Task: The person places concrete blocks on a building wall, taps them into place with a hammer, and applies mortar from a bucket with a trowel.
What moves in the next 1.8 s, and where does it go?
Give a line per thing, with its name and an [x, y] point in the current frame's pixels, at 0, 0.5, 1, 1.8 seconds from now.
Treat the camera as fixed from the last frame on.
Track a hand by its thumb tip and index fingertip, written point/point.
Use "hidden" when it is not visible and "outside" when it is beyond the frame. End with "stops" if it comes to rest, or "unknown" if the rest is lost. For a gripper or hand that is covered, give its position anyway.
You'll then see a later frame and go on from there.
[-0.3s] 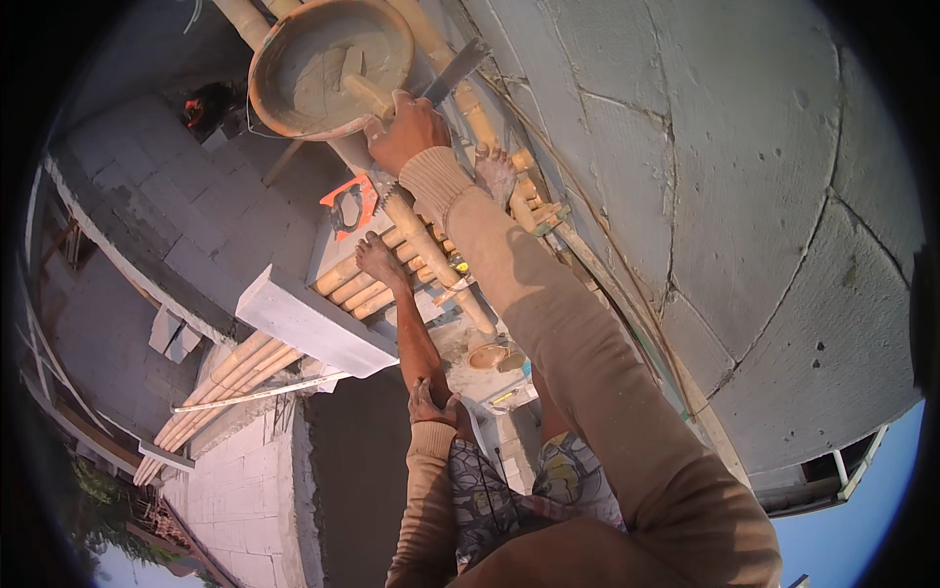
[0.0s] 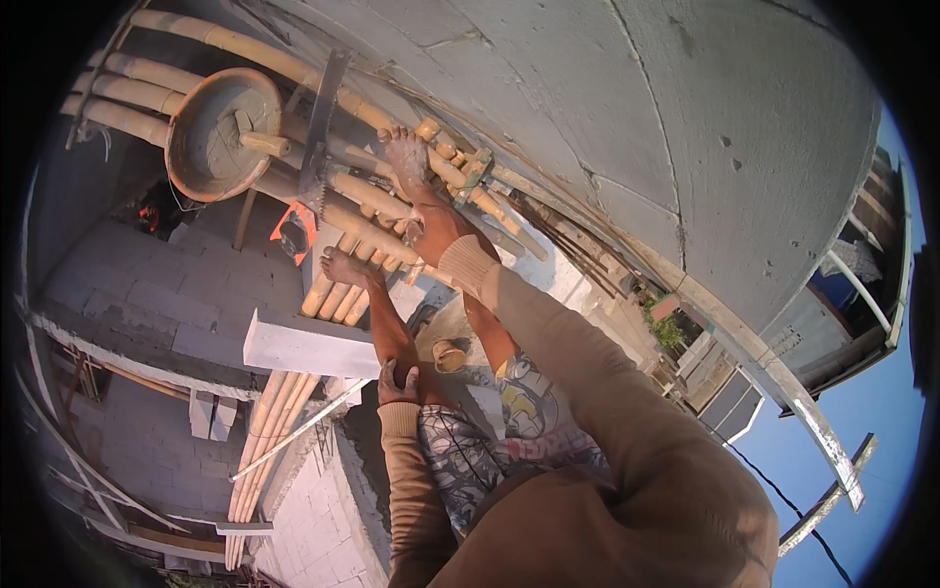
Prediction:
left hand: [416, 371]/[391, 361] [319, 414]/[305, 404] [290, 379]/[273, 363] [295, 364]/[277, 347]
right hand: [406, 222]/[417, 217] [543, 279]/[559, 281] [572, 251]/[575, 245] [575, 242]/[569, 237]

